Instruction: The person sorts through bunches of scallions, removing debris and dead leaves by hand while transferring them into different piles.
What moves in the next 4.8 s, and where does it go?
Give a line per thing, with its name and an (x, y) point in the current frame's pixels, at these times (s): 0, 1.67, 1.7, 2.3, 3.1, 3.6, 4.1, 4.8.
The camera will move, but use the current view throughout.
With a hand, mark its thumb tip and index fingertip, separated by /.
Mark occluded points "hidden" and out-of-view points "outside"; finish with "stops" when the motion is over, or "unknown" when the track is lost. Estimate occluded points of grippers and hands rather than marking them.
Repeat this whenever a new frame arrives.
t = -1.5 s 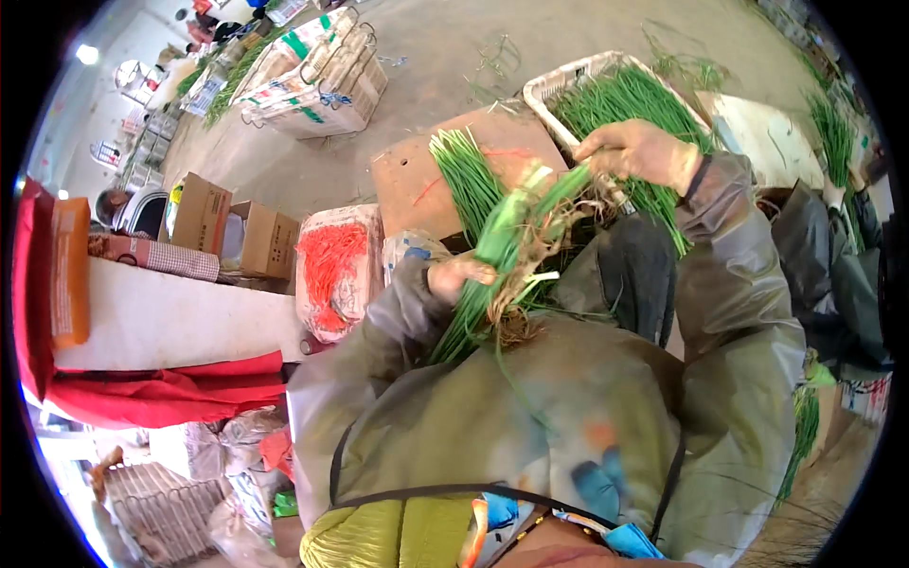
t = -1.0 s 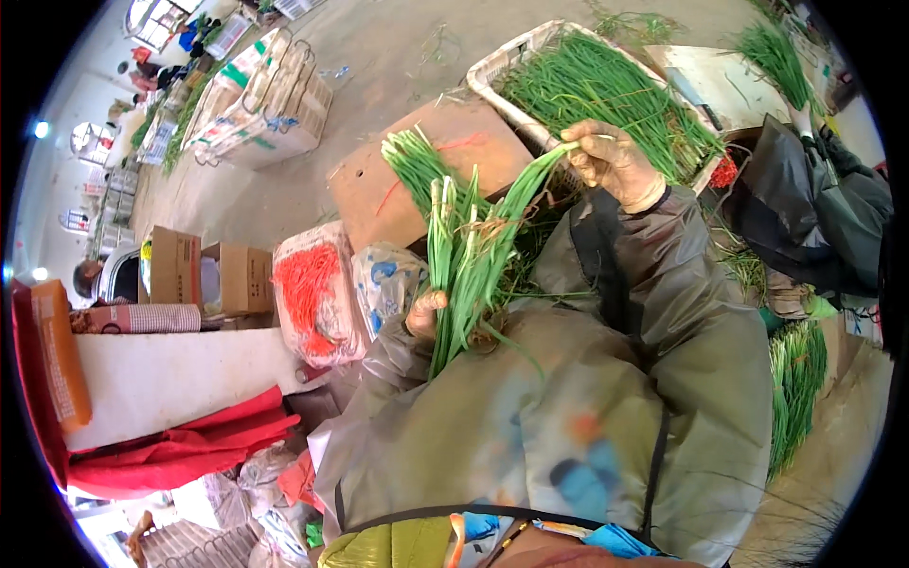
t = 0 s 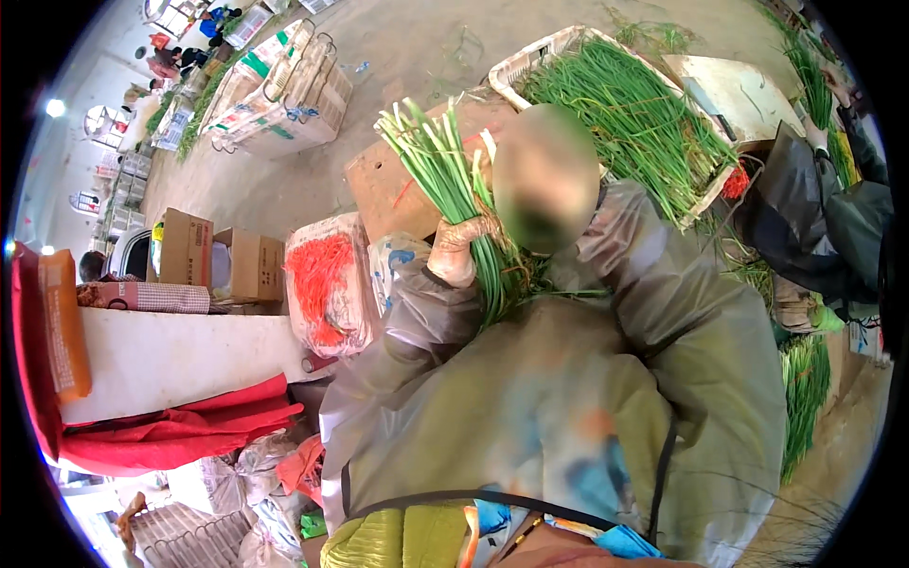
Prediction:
bunch of green scallions: (462, 210) (451, 227) (450, 228) (452, 246) (451, 233) (465, 228) (474, 223) (450, 232)
handful of cleaned scallions: hidden (565, 188) (571, 192) (586, 176) (585, 204) (538, 225) (543, 209) (528, 212)
left hand: (490, 223)/(493, 205) (483, 248)/(473, 228) (482, 250)/(474, 231) (456, 262)/(461, 224) (467, 244)/(468, 217) (490, 249)/(495, 225) (493, 246)/(498, 220) (464, 245)/(473, 230)
right hand: (485, 179)/(481, 174) (545, 167)/(539, 155) (557, 157)/(553, 150) (563, 117)/(560, 117) (540, 148)/(537, 147) (493, 180)/(491, 171) (483, 159)/(483, 154) (484, 176)/(480, 163)

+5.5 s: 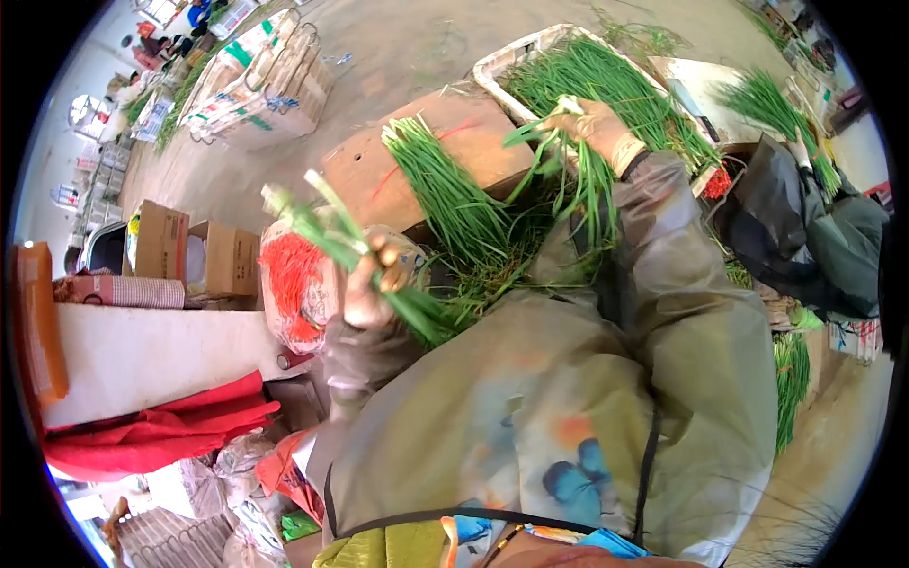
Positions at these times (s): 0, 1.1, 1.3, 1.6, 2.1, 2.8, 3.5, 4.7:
bunch of green scallions: (366, 267) (401, 231) (381, 248) (379, 232) (406, 205) (467, 219) (398, 219) (444, 216)
handful of cleaned scallions: (585, 170) (573, 168) (595, 158) (626, 117) (558, 153) hidden hidden hidden
left hand: (370, 260)/(383, 240) (424, 232)/(432, 208) (393, 244)/(400, 219) (393, 231)/(402, 224) (436, 215)/(441, 200) (455, 191)/(473, 178) (332, 218)/(331, 193) (464, 220)/(467, 199)
right hand: (554, 122)/(559, 118) (551, 90)/(546, 91) (588, 74)/(581, 77) (633, 43)/(628, 50) (544, 75)/(541, 76) (416, 175)/(434, 158) (473, 219)/(477, 201) (464, 168)/(460, 148)

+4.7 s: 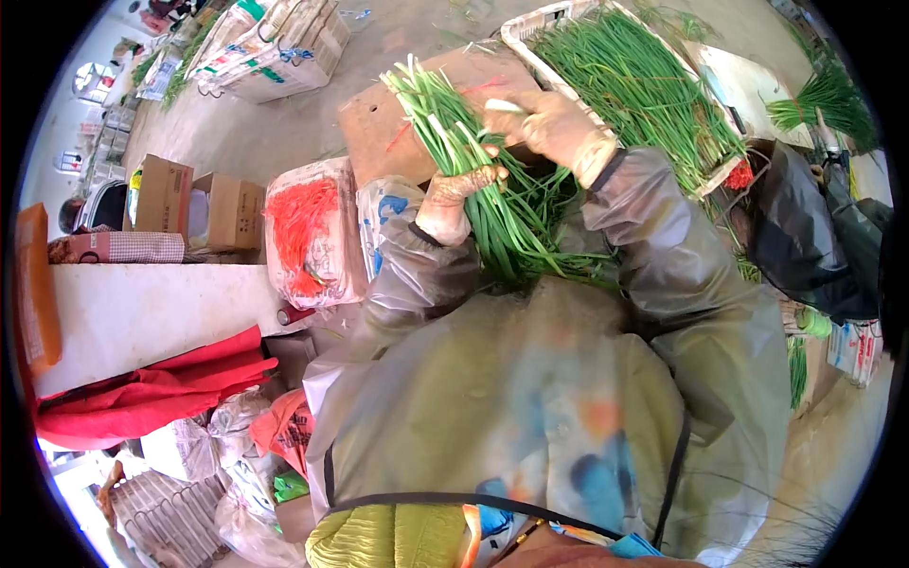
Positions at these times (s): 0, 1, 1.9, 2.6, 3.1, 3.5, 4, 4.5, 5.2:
bunch of green scallions: (469, 168) (437, 184) (453, 191) (470, 177) (442, 191) (463, 168) (416, 185) (457, 171) (456, 158)
handful of cleaned scallions: hidden (655, 126) (631, 157) (572, 190) (640, 94) (555, 178) (618, 104) (584, 152) (534, 187)
left hand: (491, 173)/(494, 152) (432, 168)/(432, 153) (470, 195)/(473, 171) (496, 191)/(494, 175) (439, 170)/(456, 157) (480, 169)/(491, 154) (427, 169)/(433, 163) (461, 165)/(482, 146) (480, 165)/(478, 159)
right hand: (495, 118)/(491, 99) (614, 68)/(606, 60) (600, 119)/(602, 107) (517, 134)/(514, 121) (650, 6)/(629, 16) (491, 122)/(491, 119) (587, 29)/(593, 34) (538, 88)/(539, 92) (484, 161)/(477, 136)

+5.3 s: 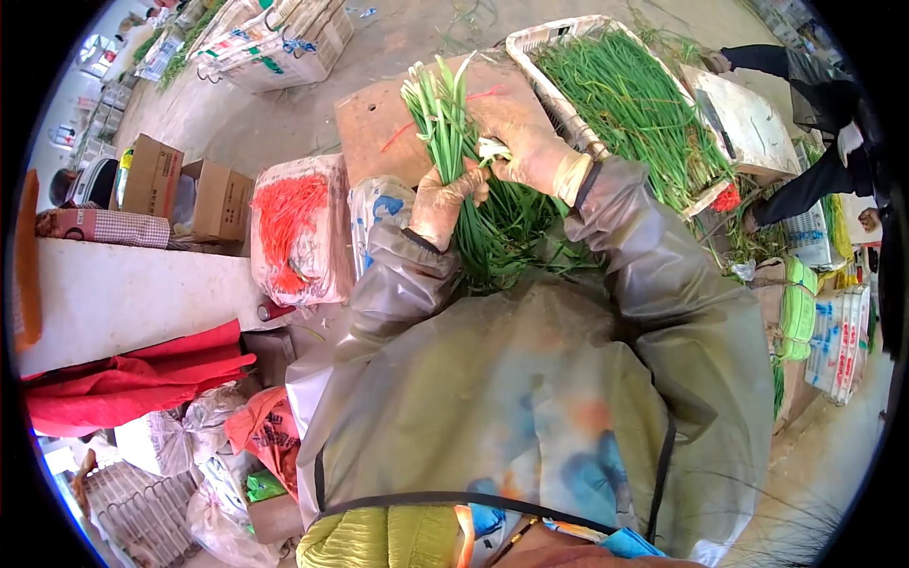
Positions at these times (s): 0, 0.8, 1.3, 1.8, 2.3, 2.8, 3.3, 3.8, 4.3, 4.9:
bunch of green scallions: (454, 163) (480, 166) (477, 173) (370, 221) (430, 171) (476, 155) (442, 188) (471, 182) (453, 189) (461, 180)
handful of cleaned scallions: (528, 199) (555, 180) (557, 162) (645, 127) (593, 146) (556, 169) (626, 151) (539, 187) (602, 193) (532, 174)
left hand: (478, 174)/(477, 168) (483, 171)/(496, 159) (482, 177)/(488, 164) (361, 213)/(371, 199) (452, 171)/(458, 154) (509, 153)/(497, 139) (442, 171)/(459, 159) (464, 175)/(501, 175) (461, 175)/(466, 169) (484, 190)/(481, 180)
right hand: (492, 165)/(485, 139) (504, 126)/(505, 111) (518, 91)/(510, 89) (663, 50)/(652, 56) (578, 72)/(574, 66) (533, 102)/(531, 92) (638, 77)/(627, 84) (491, 134)/(491, 114) (606, 109)/(603, 107) (523, 91)/(519, 91)

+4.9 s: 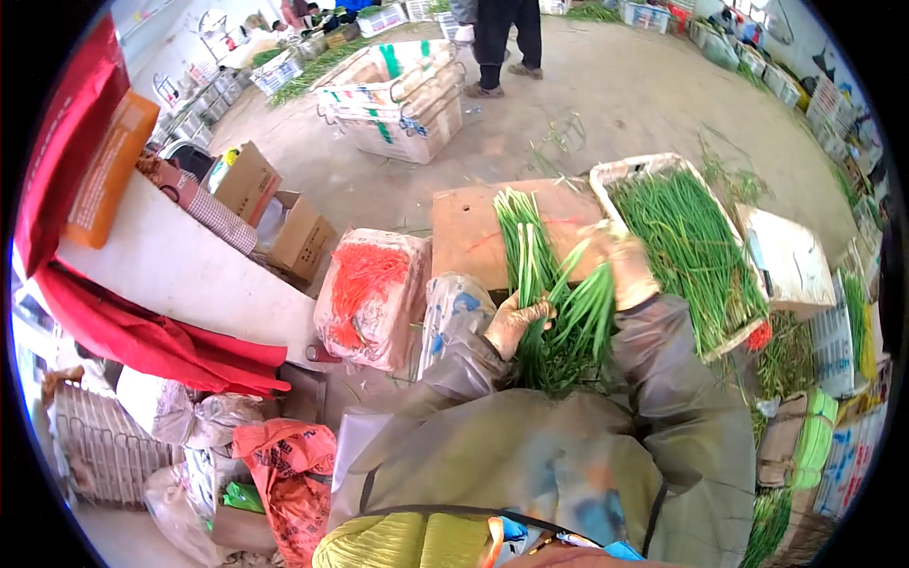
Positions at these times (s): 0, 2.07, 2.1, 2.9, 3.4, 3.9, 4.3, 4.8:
bunch of green scallions: (531, 295) (534, 298) (535, 298) (541, 297) (493, 310) (543, 297) (531, 299) (573, 333)
handful of cleaned scallions: (589, 301) (632, 292) (629, 291) (619, 320) (695, 275) (653, 309) (625, 305) (628, 334)
left hand: (549, 308)/(547, 299) (540, 293)/(552, 291) (542, 293)/(553, 291) (551, 299)/(558, 297) (509, 303)/(513, 294) (559, 315)/(568, 312) (561, 336)/(565, 307) (559, 388)/(574, 375)
right hand: (595, 230)/(592, 229) (627, 237)/(621, 233) (630, 238)/(622, 233) (608, 261)/(606, 252) (725, 199)/(712, 190) (664, 252)/(653, 251) (643, 254)/(641, 248) (617, 267)/(592, 259)

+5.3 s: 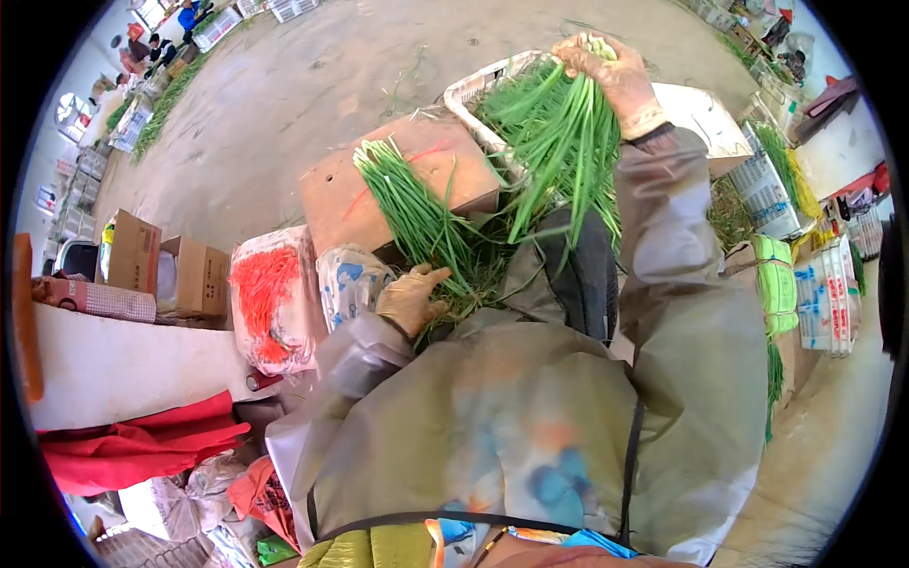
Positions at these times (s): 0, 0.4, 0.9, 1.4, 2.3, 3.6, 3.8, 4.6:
handful of cleaned scallions: (575, 135) (490, 186) (445, 263) (402, 190) (441, 162) (417, 203) stops
left hand: (440, 307)/(445, 275) (437, 165)/(433, 117) (447, 215)/(463, 199) (480, 230)/(496, 221) (411, 212)/(398, 207) unknown
right hand: (572, 54)/(565, 49) (447, 111)/(439, 107) (387, 183)/(373, 173) (524, 153)/(517, 150) (430, 177)/(433, 174) (410, 132)/(411, 132) (393, 156)/(393, 158) (398, 155)/(393, 152)

